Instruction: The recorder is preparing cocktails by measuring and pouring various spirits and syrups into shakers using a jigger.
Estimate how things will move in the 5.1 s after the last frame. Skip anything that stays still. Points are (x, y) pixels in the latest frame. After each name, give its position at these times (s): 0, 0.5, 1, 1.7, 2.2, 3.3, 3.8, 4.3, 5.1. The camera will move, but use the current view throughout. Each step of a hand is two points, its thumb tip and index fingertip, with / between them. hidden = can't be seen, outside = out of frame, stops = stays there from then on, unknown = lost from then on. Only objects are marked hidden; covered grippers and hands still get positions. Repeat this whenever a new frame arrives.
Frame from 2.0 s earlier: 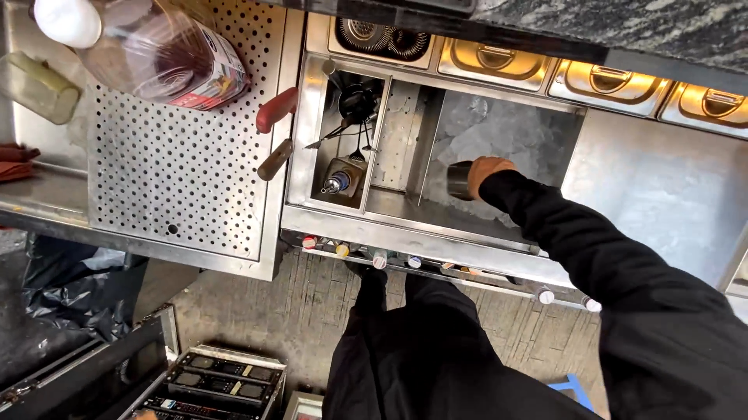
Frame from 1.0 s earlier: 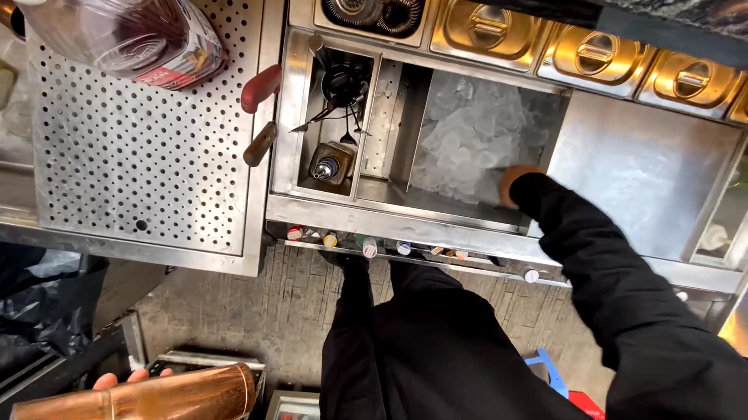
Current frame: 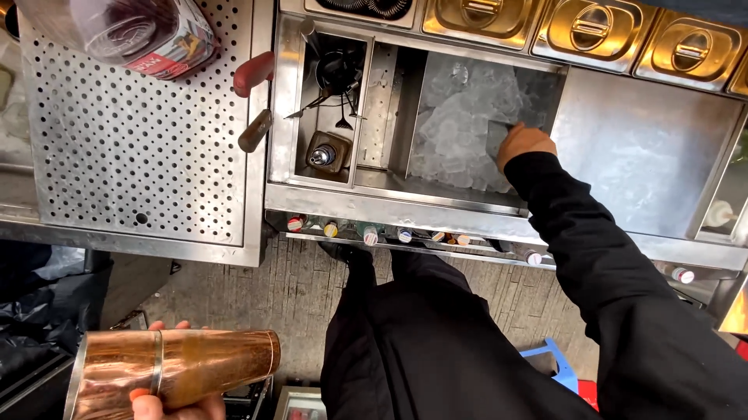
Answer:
metal ice scoop: (499, 139) (469, 146) (426, 151) (447, 141) (415, 143) (490, 166) (578, 175) (527, 167) (448, 154)
large copper shaker tin: (213, 364) (251, 341) (261, 352) (295, 332) (294, 327) (328, 197) (505, 205) (551, 302) hidden
small copper shaker tin: (115, 373) (167, 346) (177, 358) (222, 324) (221, 324) (412, 194) (509, 152) outside hidden
left hand: (123, 386)/(156, 327) (185, 375)/(176, 318) (198, 375)/(189, 314) (250, 348)/(213, 300) (252, 345)/(212, 300) (391, 219)/(392, 147) (488, 202)/(483, 123) (609, 361)/(698, 304) unknown
right hand: (507, 142)/(521, 139) (482, 155)/(484, 134) (433, 155)/(437, 136) (476, 143)/(461, 126) (427, 147)/(429, 138) (569, 164)/(534, 140) (629, 232)/(628, 209) (591, 193)/(517, 175) outside

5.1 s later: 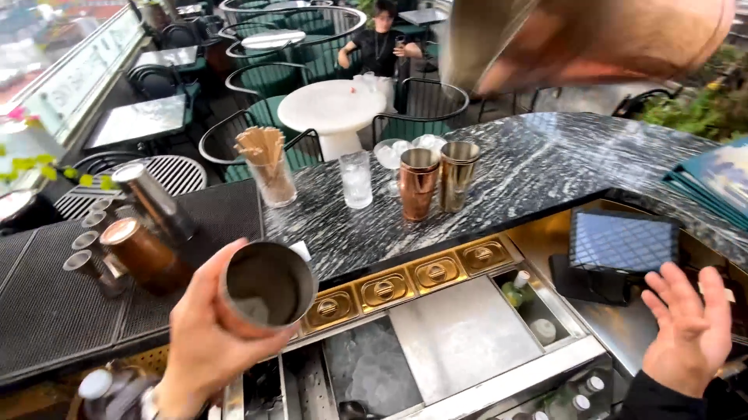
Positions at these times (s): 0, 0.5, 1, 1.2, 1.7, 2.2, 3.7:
large copper shaker tin: (264, 292) (237, 347) (378, 199) (369, 197) stops
small copper shaker tin: (579, 41) (187, 311) (376, 166) (365, 162) stops
steel sliding ice bin lid: (462, 342) (462, 342) (462, 342) (463, 330) (368, 367) (359, 372) (359, 372)
Bacardi rum bottle: outside outside outside outside outside outside (398, 304)
Bacardi screw cap: outside outside outside outside outside outside (324, 270)
left hand: (288, 326)/(235, 247) (260, 338)/(212, 313) (397, 202)/(351, 177) (334, 305)/(314, 287) outside outside (329, 276)/(317, 266)
right hand: (696, 324)/(710, 286) (550, 374)/(548, 354) (470, 367)/(471, 358) (421, 378)/(430, 371) outside outside (420, 352)/(414, 306)

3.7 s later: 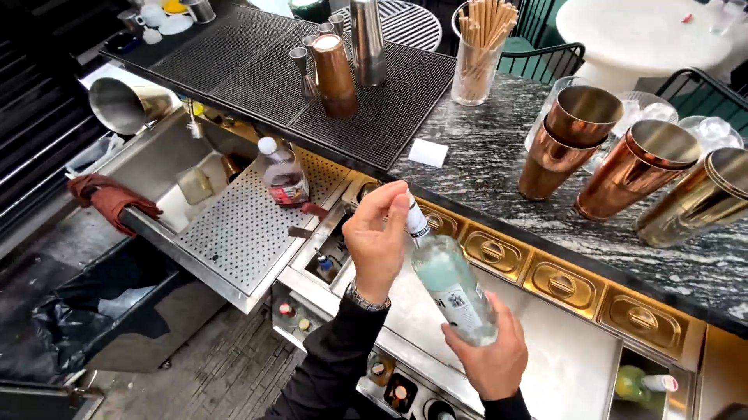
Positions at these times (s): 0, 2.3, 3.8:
Bacardi rum bottle: (450, 283) (447, 320) outside
steel jigger: (304, 72) (273, 119) (448, 286)
left hand: (405, 205)/(408, 189) (271, 113)/(277, 72) (459, 284)/(456, 270)
right hand: (443, 338)/(478, 302) (399, 347)/(427, 318) outside

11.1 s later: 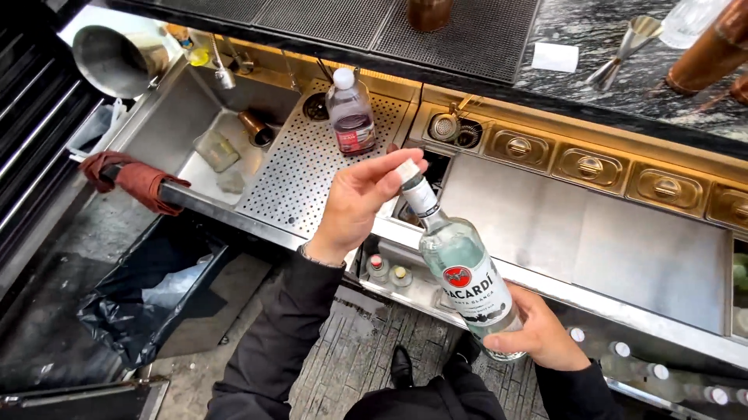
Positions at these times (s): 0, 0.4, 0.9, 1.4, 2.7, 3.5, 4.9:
Bacardi rum bottle: (465, 274) (439, 311) (443, 302) (433, 316) (393, 364) (409, 295) hidden
Bacardi screw cap: (407, 170) (389, 201) (390, 203) (386, 234) hidden (405, 301) hidden
left hand: (389, 174)/(401, 148) (383, 204)/(386, 191) (392, 208)/(390, 200) (391, 190)/(403, 208) (338, 240)/(330, 272) (421, 295)/(416, 294) unknown
right hand: (489, 343)/(477, 287) (446, 364)/(455, 314) (439, 359)/(482, 312) (439, 374)/(462, 323) (416, 415)/(393, 366) outside unknown

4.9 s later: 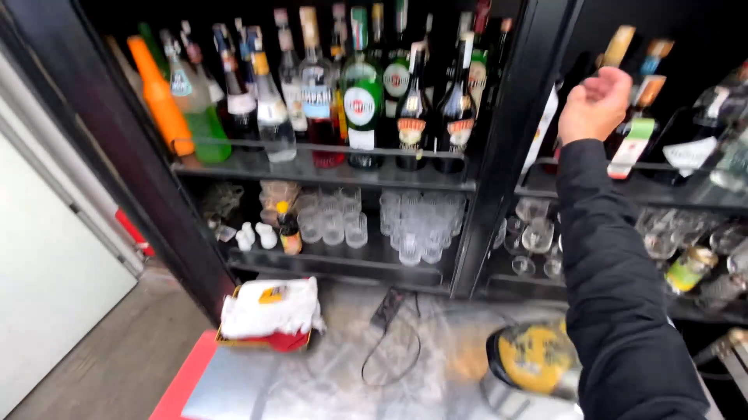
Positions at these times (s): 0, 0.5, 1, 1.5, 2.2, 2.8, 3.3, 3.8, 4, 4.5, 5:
white Malibu bottle: (545, 126) (678, 76) outside hidden hidden hidden hidden hidden hidden hidden hidden
right hand: (580, 88)/(604, 72) (715, 67)/(743, 39) outside unknown

